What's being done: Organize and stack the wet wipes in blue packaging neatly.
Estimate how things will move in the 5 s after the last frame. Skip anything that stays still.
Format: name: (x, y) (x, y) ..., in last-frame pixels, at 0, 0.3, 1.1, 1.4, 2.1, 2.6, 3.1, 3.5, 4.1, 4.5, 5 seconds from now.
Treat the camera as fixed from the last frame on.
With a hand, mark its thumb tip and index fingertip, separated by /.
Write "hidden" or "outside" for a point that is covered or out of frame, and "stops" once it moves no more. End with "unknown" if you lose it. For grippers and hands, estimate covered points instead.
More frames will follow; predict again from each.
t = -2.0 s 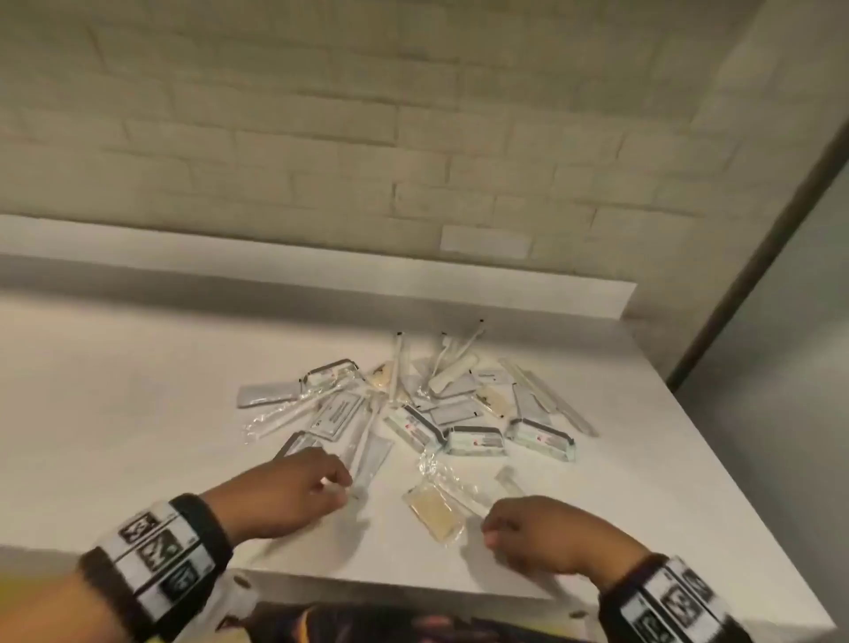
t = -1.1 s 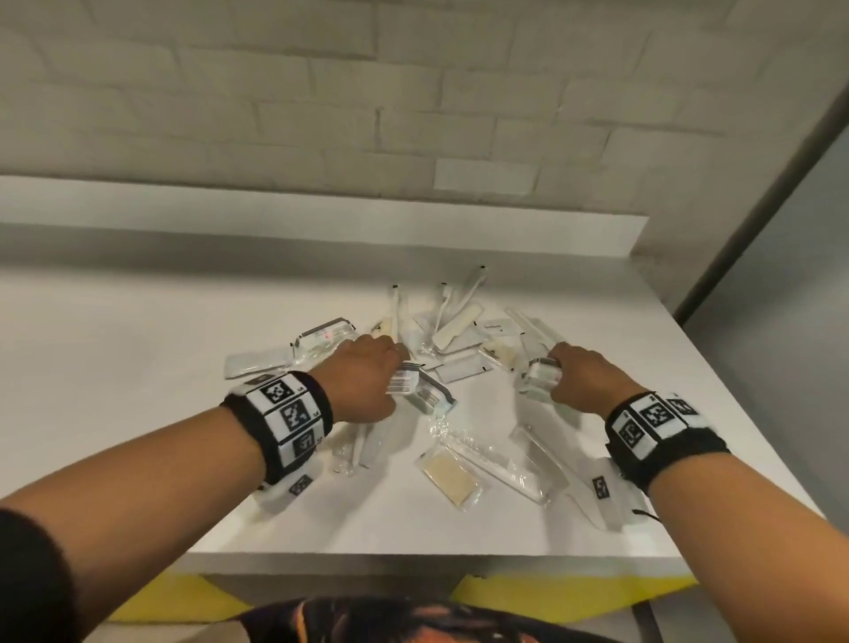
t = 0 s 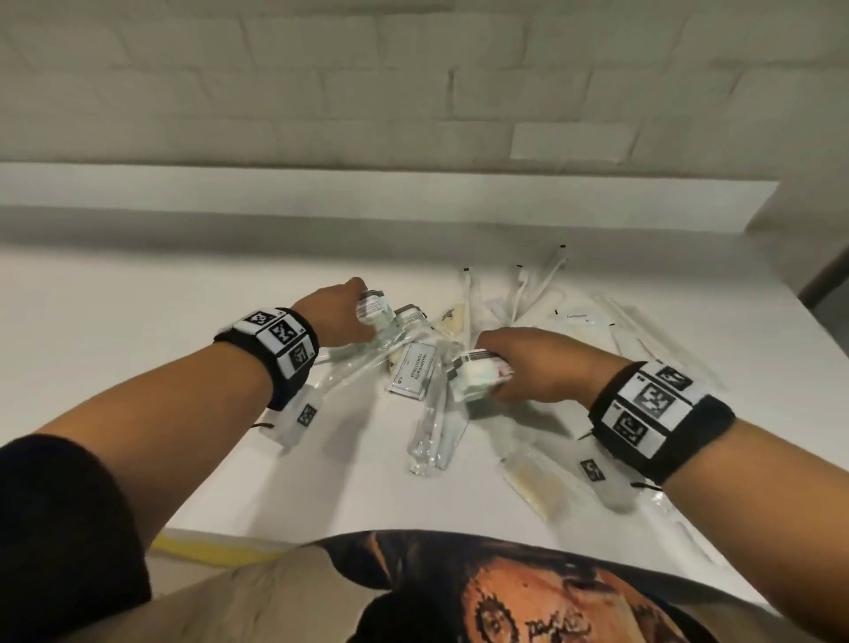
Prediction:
teal wet wipes pack: (374, 309) (399, 308) (308, 305) (378, 329) (352, 328) (363, 305) (354, 310) (357, 312) (364, 297) (348, 304) (348, 304)
teal wet wipes pack: (385, 325) (412, 328) (328, 324) (401, 355) (381, 353) (368, 353) (368, 353) (372, 350) (359, 327) (340, 324) (340, 324)
teal wet wipes pack: (475, 383) (395, 402) (409, 379) (491, 359) (412, 373) (408, 379) (403, 389) (421, 383) (361, 358) (338, 355) (338, 355)
teal wet wipes pack: (480, 367) (385, 377) (384, 353) (474, 335) hidden hidden (420, 313) stops
teal wet wipes pack: (410, 320) hidden hidden hidden hidden hidden hidden hidden hidden hidden (451, 293)
toothbrush in clear wrapper: (365, 358) (386, 341) (450, 291) (467, 279) (467, 279) (467, 279) (467, 279) (467, 279) hidden hidden hidden
toothbrush in clear wrapper: (431, 422) (431, 422) (454, 415) (530, 403) hidden hidden hidden hidden hidden hidden hidden
left hand: (373, 333)/(363, 297) (403, 341)/(395, 299) (320, 338)/(316, 311) (391, 371)/(401, 332) (356, 332)/(375, 321) (357, 341)/(348, 316) (368, 336)/(375, 317) (369, 372)/(389, 306) (371, 376)/(387, 313) (379, 391)/(406, 309) (379, 341)/(386, 309)
right hand: (488, 401)/(482, 370) (411, 406)/(383, 374) (406, 376)/(393, 342) (505, 378)/(487, 331) (399, 383)/(406, 350) (384, 307)/(391, 308) (417, 410)/(400, 372) (409, 356)/(429, 357) (396, 322)/(396, 303) (477, 343)/(470, 306) (458, 312)/(463, 285)

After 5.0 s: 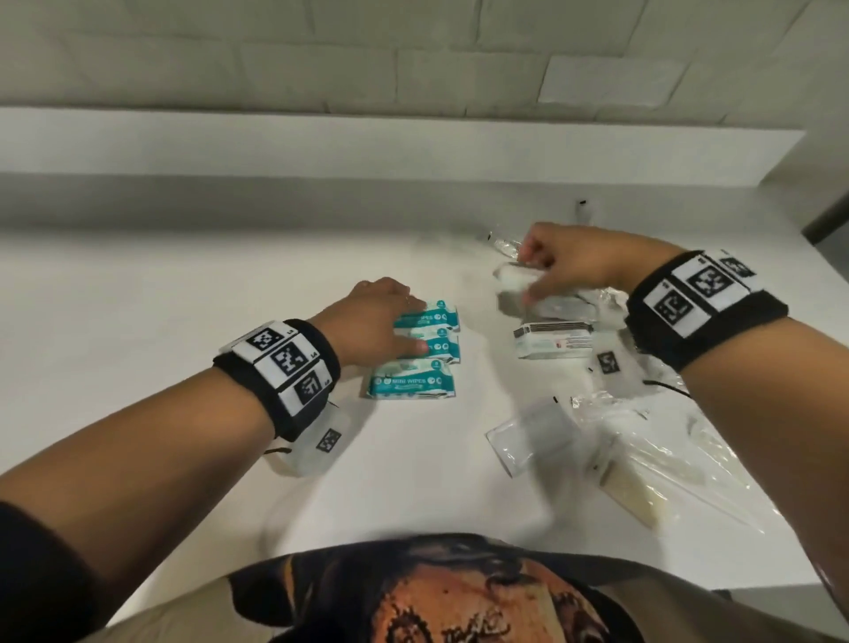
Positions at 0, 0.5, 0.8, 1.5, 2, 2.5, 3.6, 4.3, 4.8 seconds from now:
teal wet wipes pack: (427, 320) (427, 320) (427, 320) (427, 320) (427, 320) (427, 320) (412, 196) (396, 200) (397, 210)
teal wet wipes pack: (435, 349) (435, 349) (435, 349) (435, 349) (435, 349) (435, 349) (413, 212) (394, 211) (402, 224)
teal wet wipes pack: (411, 382) (411, 382) (411, 382) (411, 382) (411, 382) (411, 382) (410, 238) (395, 235) (401, 248)
teal wet wipes pack: (554, 339) (543, 329) (538, 324) (503, 325) (434, 241) (416, 268) (390, 170) (396, 171) (395, 176)
teal wet wipes pack: (524, 281) (418, 288) (425, 289) (428, 291) (428, 291) (428, 291) (394, 189) stops
left hand: (431, 343)/(425, 298) (402, 293)/(405, 278) (409, 303)/(413, 289) (408, 302)/(413, 290) (408, 303)/(414, 294) (432, 388)/(442, 291) (411, 262)/(418, 207) (362, 124)/(404, 171) (354, 148)/(396, 179)
right hand: (524, 301)/(521, 266) (425, 272)/(419, 273) (506, 319)/(506, 299) (514, 305)/(520, 313) (451, 259)/(437, 232) (449, 247)/(426, 248) (423, 193)/(411, 189) (430, 151)/(411, 162) (440, 168)/(422, 192)

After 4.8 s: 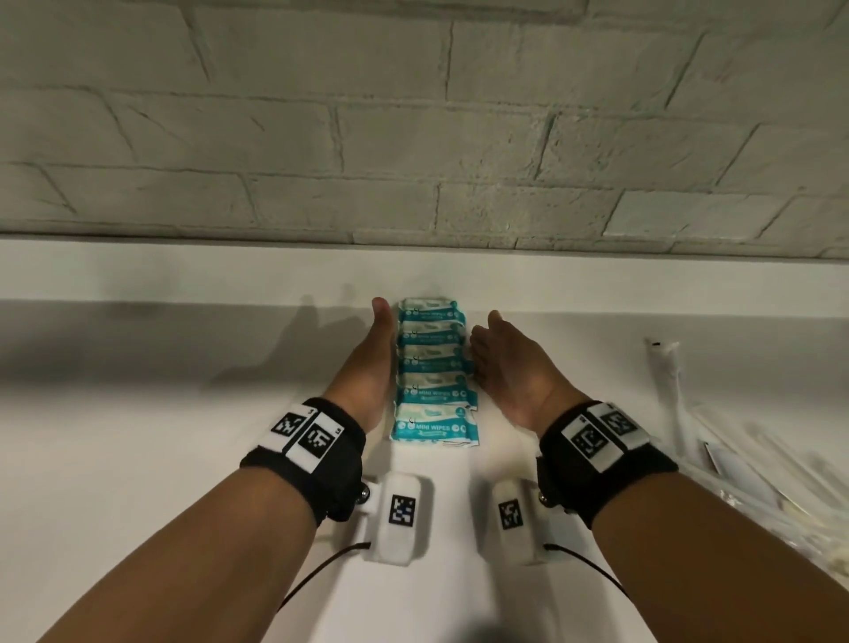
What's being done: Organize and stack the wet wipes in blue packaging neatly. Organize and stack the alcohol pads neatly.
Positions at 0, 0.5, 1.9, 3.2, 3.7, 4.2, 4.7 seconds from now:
left hand: (384, 300)/(436, 336) (381, 324)/(449, 350) (372, 274)/(418, 313) (464, 459)/(461, 361) (632, 618)/(612, 525) outside outside
right hand: (490, 319)/(463, 336) (500, 333)/(474, 355) (433, 345)/(454, 318) (452, 357)/(440, 317) outside/(832, 559) outside outside

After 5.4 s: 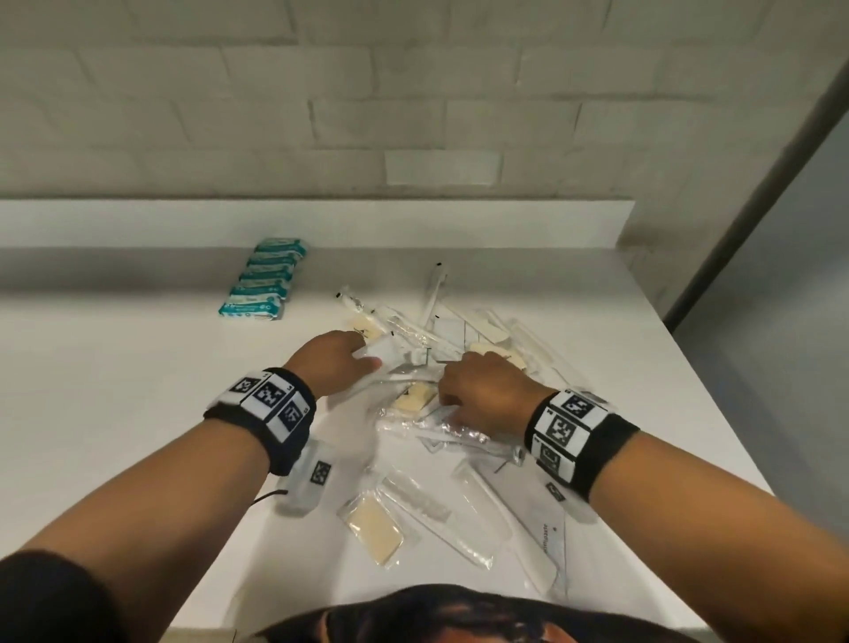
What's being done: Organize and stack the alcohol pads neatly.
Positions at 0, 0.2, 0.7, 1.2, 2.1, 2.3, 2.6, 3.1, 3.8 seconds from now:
bunch of white alcohol pads: (381, 355) (403, 355) (399, 364) (446, 370) (480, 353) (467, 336) (431, 313) (440, 321) (313, 315)
left hand: (378, 358)/(357, 365) (399, 357)/(384, 353) (393, 378)/(386, 367) (436, 379)/(442, 356) (471, 381)/(462, 328) (472, 361)/(456, 340) (451, 329)/(442, 319) (432, 302)/(446, 296) (308, 324)/(312, 307)
right hand: (447, 418)/(445, 404) (454, 427)/(455, 400) (545, 365)/(541, 361) (556, 383)/(546, 390) (526, 373)/(549, 339) (537, 381)/(558, 340) (550, 384)/(551, 351) (459, 352)/(459, 327) (396, 305)/(378, 296)

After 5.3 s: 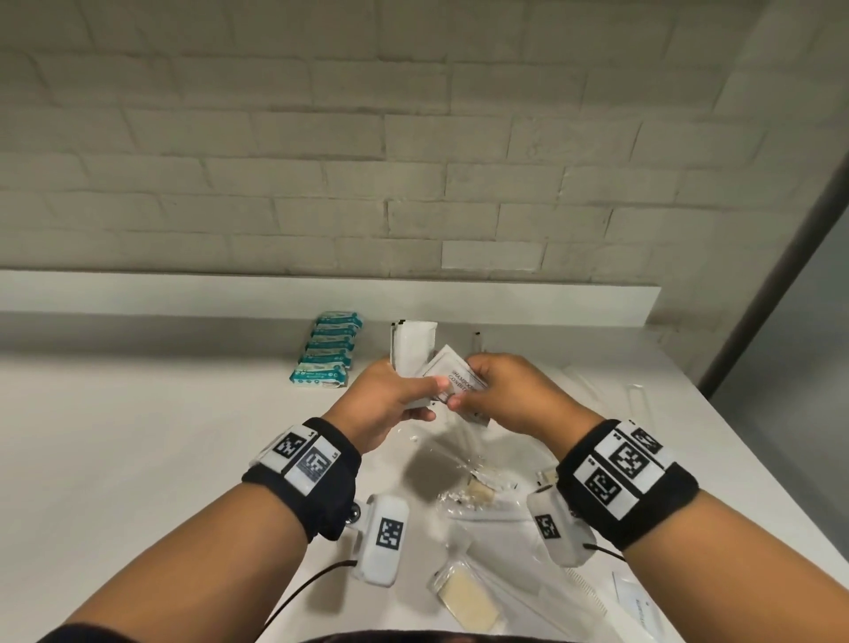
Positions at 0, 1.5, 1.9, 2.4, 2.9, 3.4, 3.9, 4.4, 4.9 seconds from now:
bunch of white alcohol pads: (438, 366) (440, 340) (444, 346) (427, 363) (445, 352) (459, 349) (500, 354) (493, 353) (451, 345)
left hand: (446, 378)/(450, 367) (438, 367)/(442, 343) (435, 355)/(445, 350) (406, 349)/(393, 336) (418, 350)/(420, 337) (437, 358)/(449, 363) (406, 342)/(422, 366) (422, 372)/(417, 357) (435, 348)/(426, 324)
right hand: (449, 400)/(454, 393) (450, 337)/(455, 323) (454, 359)/(449, 339) (485, 397)/(472, 379) (458, 351)/(454, 338) (456, 343)/(448, 338) (487, 351)/(486, 342) (483, 353)/(474, 342) (447, 339)/(446, 321)

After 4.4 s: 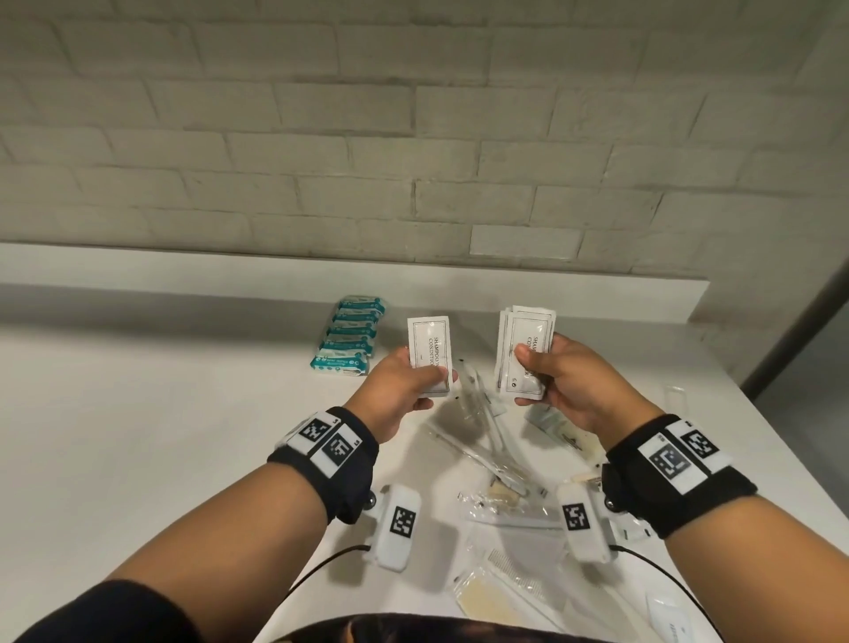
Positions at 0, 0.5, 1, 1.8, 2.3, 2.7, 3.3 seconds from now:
bunch of white alcohol pads: (525, 351) (480, 341) (439, 363) (442, 376) (430, 373) (426, 366) (424, 326)
left hand: (447, 368)/(443, 352) (464, 345)/(453, 316) (451, 342)/(472, 343) (448, 302)/(492, 331) (428, 334)/(424, 319) (421, 347)/(410, 327) (422, 341)/(425, 321)
right hand: (514, 351)/(504, 338) (476, 334)/(475, 314) (436, 363)/(469, 340) (433, 434)/(427, 286) (428, 413)/(465, 330) (430, 411)/(427, 385) (439, 350)/(437, 337)

